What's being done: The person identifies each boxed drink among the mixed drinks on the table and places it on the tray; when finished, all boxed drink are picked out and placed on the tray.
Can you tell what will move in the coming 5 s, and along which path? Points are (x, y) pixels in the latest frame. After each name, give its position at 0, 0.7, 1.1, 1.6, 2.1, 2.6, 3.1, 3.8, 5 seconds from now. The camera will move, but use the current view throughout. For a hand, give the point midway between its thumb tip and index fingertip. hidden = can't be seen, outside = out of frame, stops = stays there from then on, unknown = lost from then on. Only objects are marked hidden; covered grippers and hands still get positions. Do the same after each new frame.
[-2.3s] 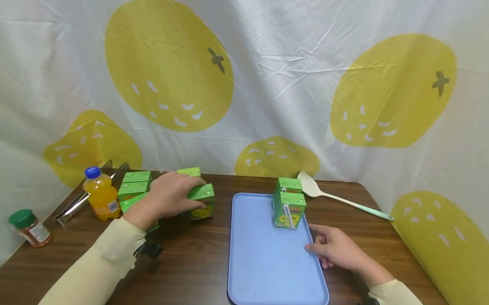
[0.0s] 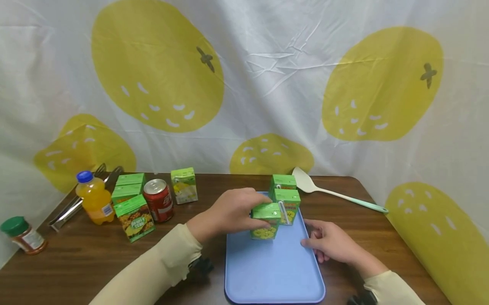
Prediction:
green drink carton with yellow flowers: (266, 221) (279, 227) (285, 230) (287, 230) stops
left hand: (272, 213) (285, 218) (290, 220) (293, 220) (293, 219) (290, 218) (283, 216) (254, 190) (201, 169)

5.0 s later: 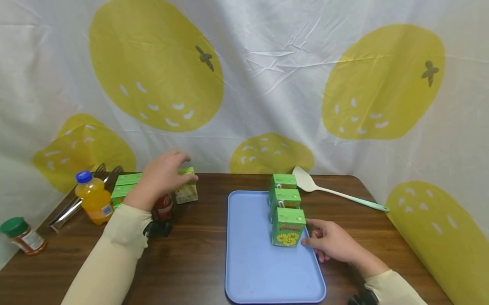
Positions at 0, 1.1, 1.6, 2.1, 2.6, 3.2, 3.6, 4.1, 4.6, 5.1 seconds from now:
lime green and white drink carton: (186, 186) (186, 186) (186, 186) (187, 186) (189, 187) (191, 184) (200, 182) (213, 189) (228, 203) (240, 217)
left hand: (200, 168) (195, 179) (194, 177) (195, 180) (195, 180) (197, 180) (204, 181) (217, 187) (232, 199) (246, 210)

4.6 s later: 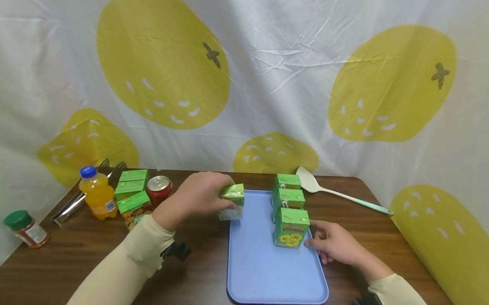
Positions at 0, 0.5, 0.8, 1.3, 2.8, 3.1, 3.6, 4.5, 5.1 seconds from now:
lime green and white drink carton: (232, 202) (244, 217) (251, 226) (261, 238) (300, 256) stops
left hand: (236, 198) (249, 210) (256, 219) (263, 230) (299, 250) (299, 247) (299, 246) (300, 247) (285, 235)

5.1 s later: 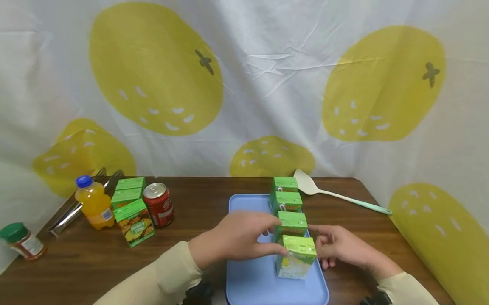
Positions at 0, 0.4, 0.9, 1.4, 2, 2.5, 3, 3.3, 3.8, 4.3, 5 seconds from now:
green drink carton with brown picture: (134, 223) (134, 223) (134, 223) (134, 223) (134, 223) (134, 223) (138, 221) (135, 221) (134, 221) (134, 222) (149, 231)
left hand: (282, 238) (252, 213) (220, 199) (191, 200) (170, 202) (157, 204) (153, 206) (149, 208) (142, 215) (143, 216) (158, 220)

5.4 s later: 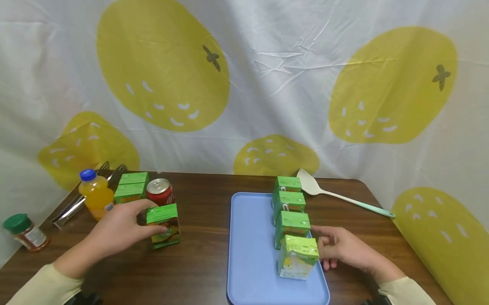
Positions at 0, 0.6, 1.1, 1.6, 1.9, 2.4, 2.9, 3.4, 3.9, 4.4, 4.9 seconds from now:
green drink carton with brown picture: (164, 226) (195, 211) (224, 201) (241, 197) (245, 195) (248, 194) stops
left hand: (173, 215) (201, 202) (227, 196) (242, 192) (248, 190) (251, 188) (252, 184) (253, 184) (253, 183) (249, 180) (237, 184)

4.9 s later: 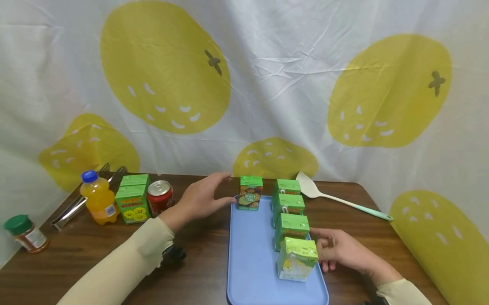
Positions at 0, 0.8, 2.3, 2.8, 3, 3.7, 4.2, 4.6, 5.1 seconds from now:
left hand: (237, 186) (199, 190) (145, 190) (151, 194) (150, 196) (147, 198) (139, 195) (142, 197) (142, 201)

